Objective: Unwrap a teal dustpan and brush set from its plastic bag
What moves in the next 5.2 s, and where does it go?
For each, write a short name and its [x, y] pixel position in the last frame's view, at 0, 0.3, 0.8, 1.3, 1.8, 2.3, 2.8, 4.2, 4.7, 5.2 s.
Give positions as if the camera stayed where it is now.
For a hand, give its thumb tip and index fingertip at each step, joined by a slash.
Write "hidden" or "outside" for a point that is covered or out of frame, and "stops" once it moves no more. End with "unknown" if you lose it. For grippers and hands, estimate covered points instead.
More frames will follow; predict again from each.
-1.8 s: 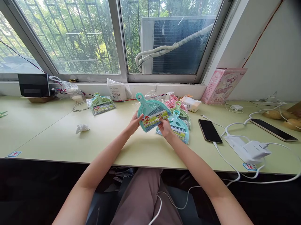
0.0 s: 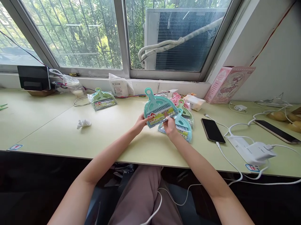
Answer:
teal dustpan and brush set in plastic bag: [159, 108] [158, 110] [159, 109] [158, 110] [158, 109] [158, 109] [149, 105] [149, 113] [151, 111] [152, 111]
left hand: [153, 117]/[153, 114] [154, 118]/[153, 116] [155, 119]/[152, 116] [155, 118]/[152, 116] [155, 118]/[152, 115] [155, 118]/[152, 116] [146, 112]/[143, 109] [144, 118]/[145, 117] [146, 119]/[147, 114] [147, 120]/[148, 115]
right hand: [164, 115]/[170, 116] [163, 114]/[168, 115] [163, 114]/[168, 116] [162, 113]/[167, 115] [167, 111]/[166, 112] [168, 111]/[167, 112] [165, 111]/[163, 111] [161, 115]/[162, 116] [162, 112]/[160, 112] [162, 113]/[163, 111]

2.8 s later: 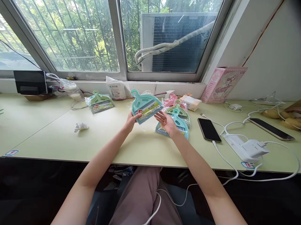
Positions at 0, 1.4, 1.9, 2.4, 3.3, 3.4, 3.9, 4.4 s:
teal dustpan and brush set in plastic bag: [146, 106] [147, 115] [148, 113] [149, 113] [154, 106] [152, 107] [150, 108] [150, 109]
left hand: [143, 114]/[141, 111] [142, 120]/[143, 118] [143, 121]/[144, 115] [144, 121]/[146, 117] [147, 119]/[145, 110] [147, 116]/[145, 112] [142, 113]/[142, 113] [142, 113]/[142, 112]
right hand: [162, 113]/[160, 112] [158, 116]/[159, 117] [158, 114]/[157, 114] [159, 114]/[160, 112] [164, 112]/[164, 113] [162, 113]/[163, 113] [158, 115]/[159, 115] [156, 117]/[157, 115]

